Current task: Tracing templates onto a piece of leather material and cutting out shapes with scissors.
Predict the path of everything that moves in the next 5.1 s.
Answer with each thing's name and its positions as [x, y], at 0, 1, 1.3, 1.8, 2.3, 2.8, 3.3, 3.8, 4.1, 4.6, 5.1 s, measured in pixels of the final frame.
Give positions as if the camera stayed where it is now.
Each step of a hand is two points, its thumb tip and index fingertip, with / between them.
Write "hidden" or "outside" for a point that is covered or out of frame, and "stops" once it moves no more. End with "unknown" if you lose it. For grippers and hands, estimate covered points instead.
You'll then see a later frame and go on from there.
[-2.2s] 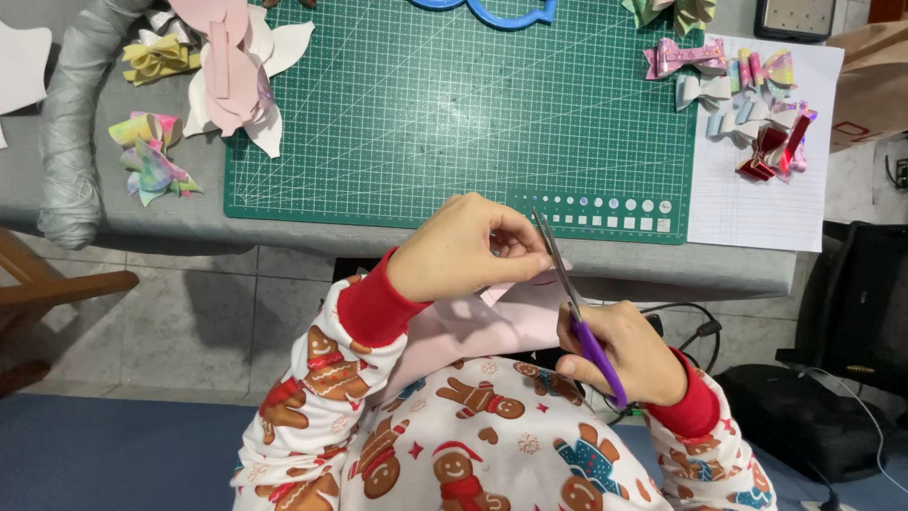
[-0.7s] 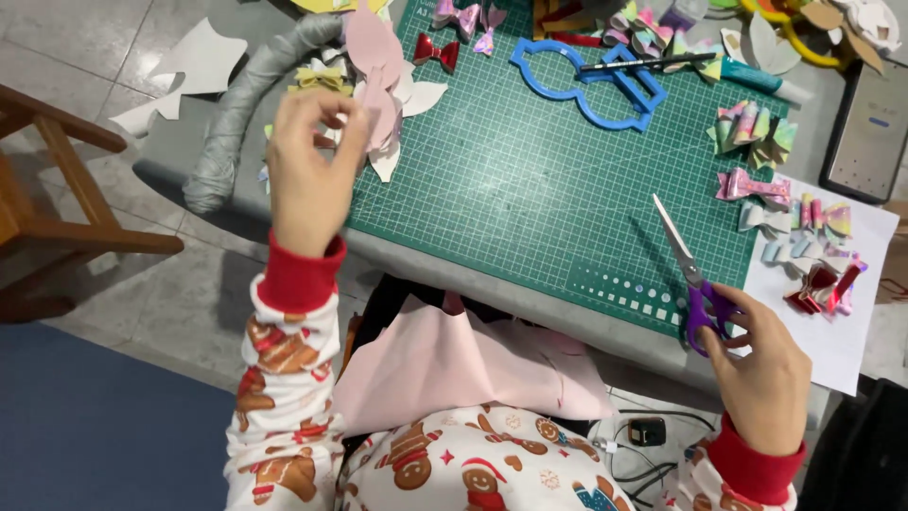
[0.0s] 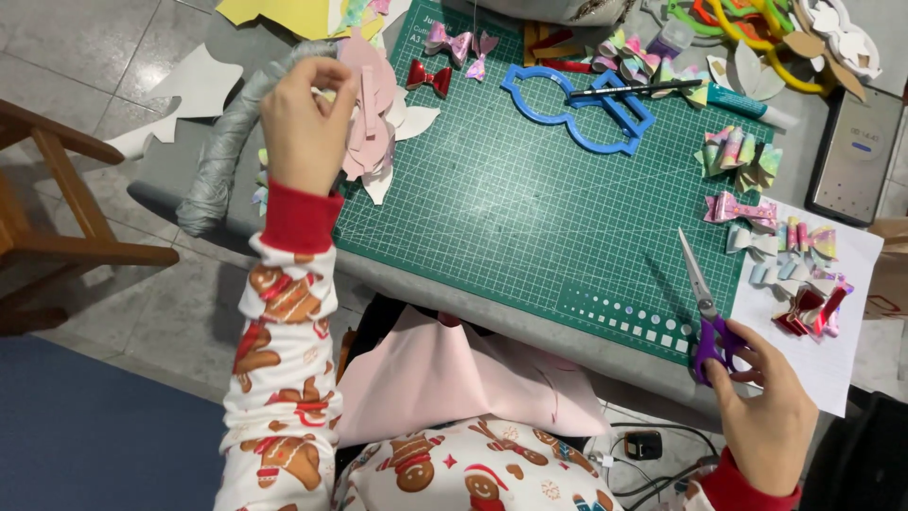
purple-handled scissors: [707, 309] [710, 324] [709, 327] [719, 326] [725, 334] [738, 307] [741, 304] [736, 329] stops
cream-backed leather sheet: [291, 14] [332, 8] outside [484, 51] [711, 150] [575, 264] [567, 267] stops
blue bow template: [570, 111] [570, 111] [570, 111] [570, 111] [570, 111] [570, 111] [570, 111] [570, 111] [595, 115] [625, 114] [757, 277]
left hand: [353, 83]/[347, 78] [261, 32]/[252, 6] [292, 16]/outside outside [537, 75]/[566, 39] [485, 259]/[485, 205] [489, 256]/[490, 222] [547, 345]/[545, 281] [540, 353]/[545, 289] [540, 359]/[553, 285] [349, 239]/[329, 225]
right hand: [712, 374]/[737, 324] [734, 381]/[744, 326] [733, 380]/[741, 327] [746, 375]/[747, 324] [705, 338]/[721, 308] [694, 317]/[710, 295] [706, 317]/[711, 299] [614, 171]/[625, 147] [620, 149]/[633, 145] [680, 128]/[690, 126] [765, 326]/[762, 318]

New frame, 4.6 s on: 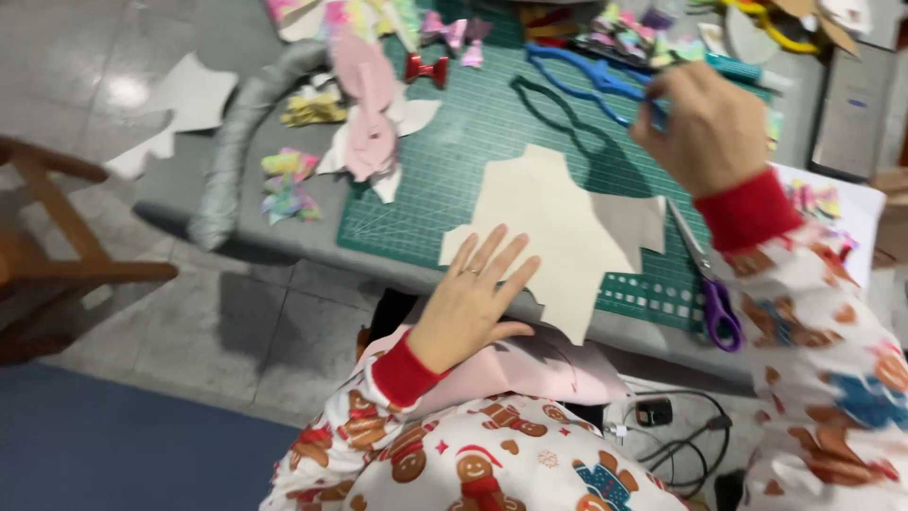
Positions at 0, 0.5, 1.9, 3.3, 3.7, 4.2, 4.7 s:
blue bow template: [596, 82] [734, 233] [721, 248] [767, 209] [566, 222] [563, 230] [589, 206]
left hand: [531, 331]/[537, 258] [333, 227]/[311, 214] [302, 213]/[283, 206] [388, 243]/[374, 219] [553, 334]/[549, 281] [553, 347]/[555, 290] [547, 345]/[548, 293]
right hand: [653, 93]/[662, 90] [746, 283]/[743, 275] [731, 288]/[729, 284] [753, 276]/[759, 264] [622, 245]/[613, 236] [617, 257]/[628, 221] [640, 242]/[656, 224]

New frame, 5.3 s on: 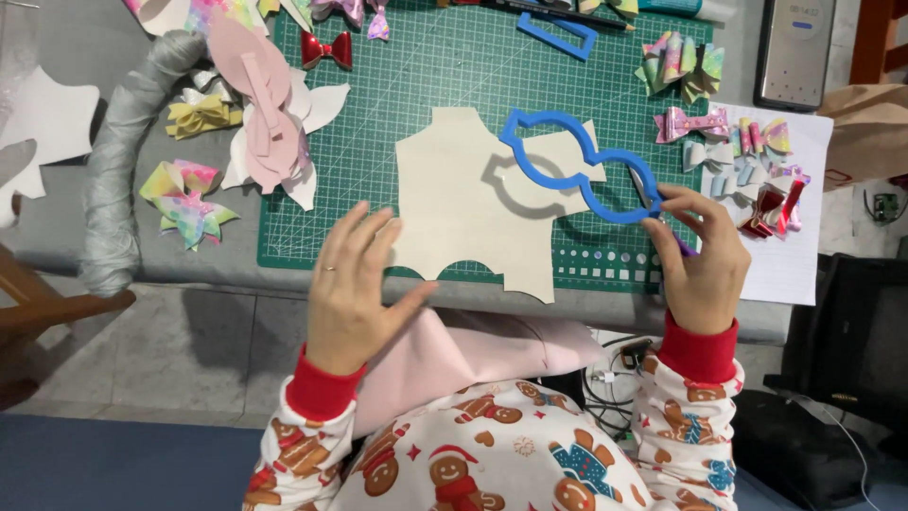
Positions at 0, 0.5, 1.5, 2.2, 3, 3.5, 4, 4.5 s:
blue bow template: [585, 168] [461, 245] [459, 247] stops
left hand: [442, 279]/[399, 219] [414, 279]/[361, 211] [450, 286]/[441, 206] [451, 292]/[441, 207] [448, 298]/[441, 211] [436, 289]/[430, 202] [440, 284]/[439, 215] [441, 284]/[438, 214]
right hand: [641, 223]/[671, 204] [536, 258]/[548, 245] [533, 252]/[542, 241] [530, 243]/[531, 227] stops

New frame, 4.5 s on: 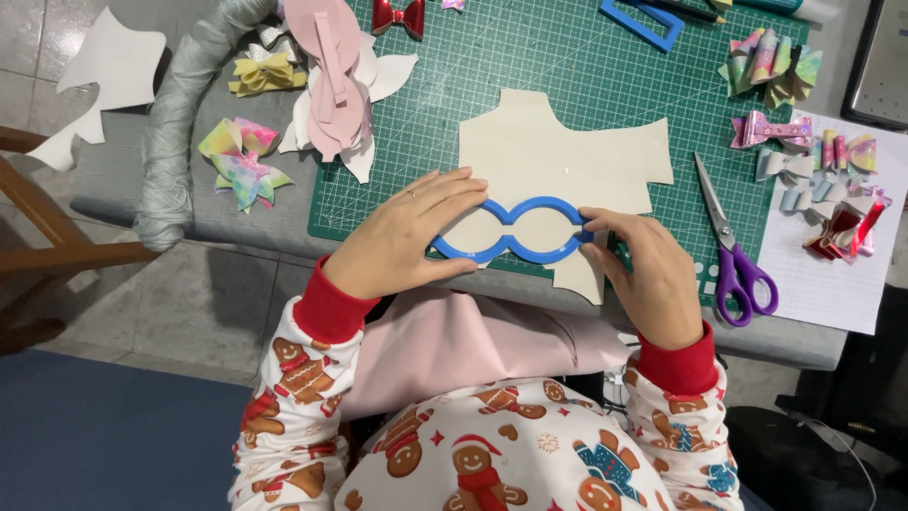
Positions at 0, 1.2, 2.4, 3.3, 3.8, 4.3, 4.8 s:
black pencil: [687, 11] [687, 11] outside [555, 217] [536, 255] [529, 254] [545, 234]
right hand: [581, 240]/[588, 223] [587, 244]/[593, 225] outside [482, 237]/[499, 226] [470, 238]/[494, 236] [463, 241]/[485, 239] [479, 241]/[499, 236]

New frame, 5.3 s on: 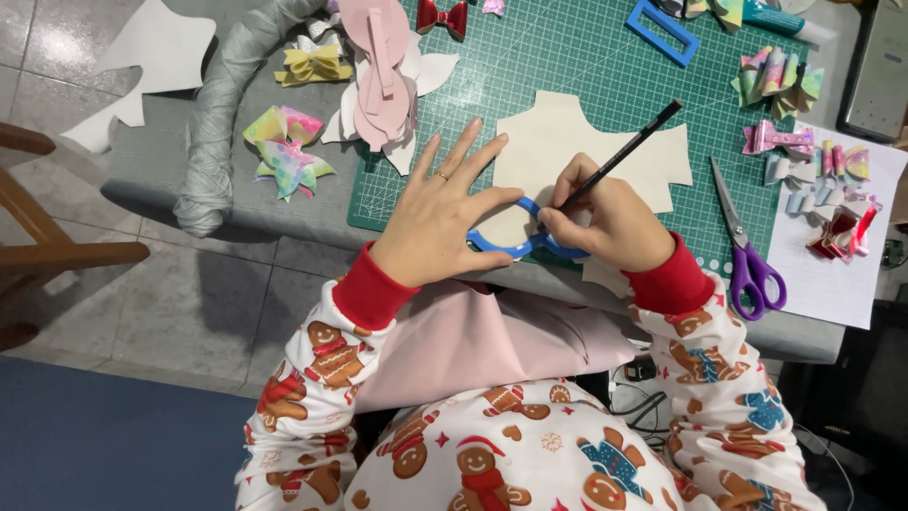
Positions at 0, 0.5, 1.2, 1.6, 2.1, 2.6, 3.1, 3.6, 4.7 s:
black pencil: [610, 166] [621, 160] [579, 222] [581, 227] [614, 265] [637, 248] [654, 223] [663, 213] [692, 249]
right hand: [549, 218]/[561, 207] [556, 210]/[571, 199] [502, 228]/[524, 218] [503, 224]/[529, 219] [542, 229]/[564, 232] [555, 228]/[581, 229] [567, 217]/[594, 216] [577, 206]/[604, 204] [620, 227]/[644, 230]

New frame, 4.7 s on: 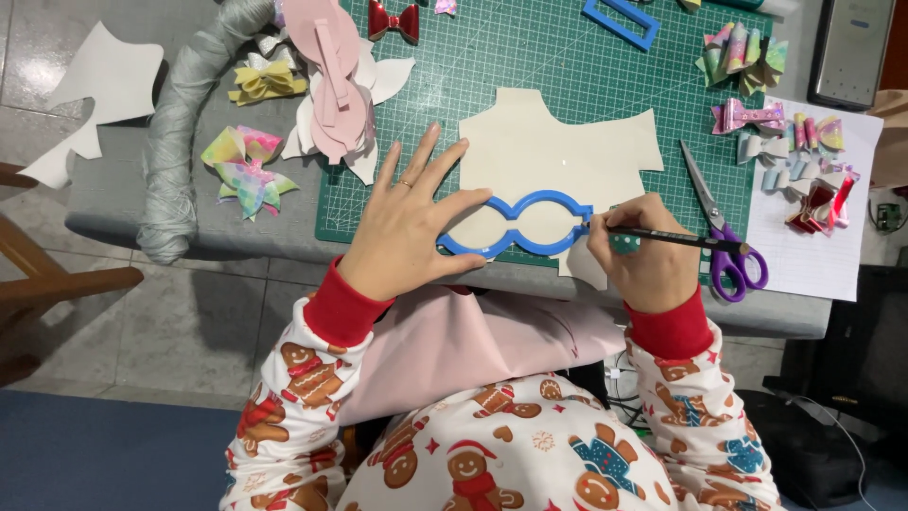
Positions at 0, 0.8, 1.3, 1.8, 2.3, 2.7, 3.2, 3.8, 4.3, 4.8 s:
blue bow template: [512, 224] [512, 224] [512, 224] [512, 224] [512, 224] [509, 219] [531, 185] stops
black pencil: [667, 237] [621, 234] [653, 168] [670, 139] [633, 216] [618, 241] [631, 216] stops
left hand: [481, 260]/[487, 195] [479, 262]/[487, 195] [477, 260]/[486, 194] [477, 260]/[486, 195] [480, 260]/[488, 195] [489, 281]/[466, 145] [493, 237]/[489, 149] [502, 231]/[492, 152] [495, 225]/[490, 150] [493, 220]/[489, 153]
right hand: [594, 218]/[617, 221] [537, 229]/[565, 225] [582, 217]/[599, 206] [588, 205]/[602, 189] [610, 219]/[602, 197] [587, 242]/[595, 204] [604, 205]/[608, 167] stops

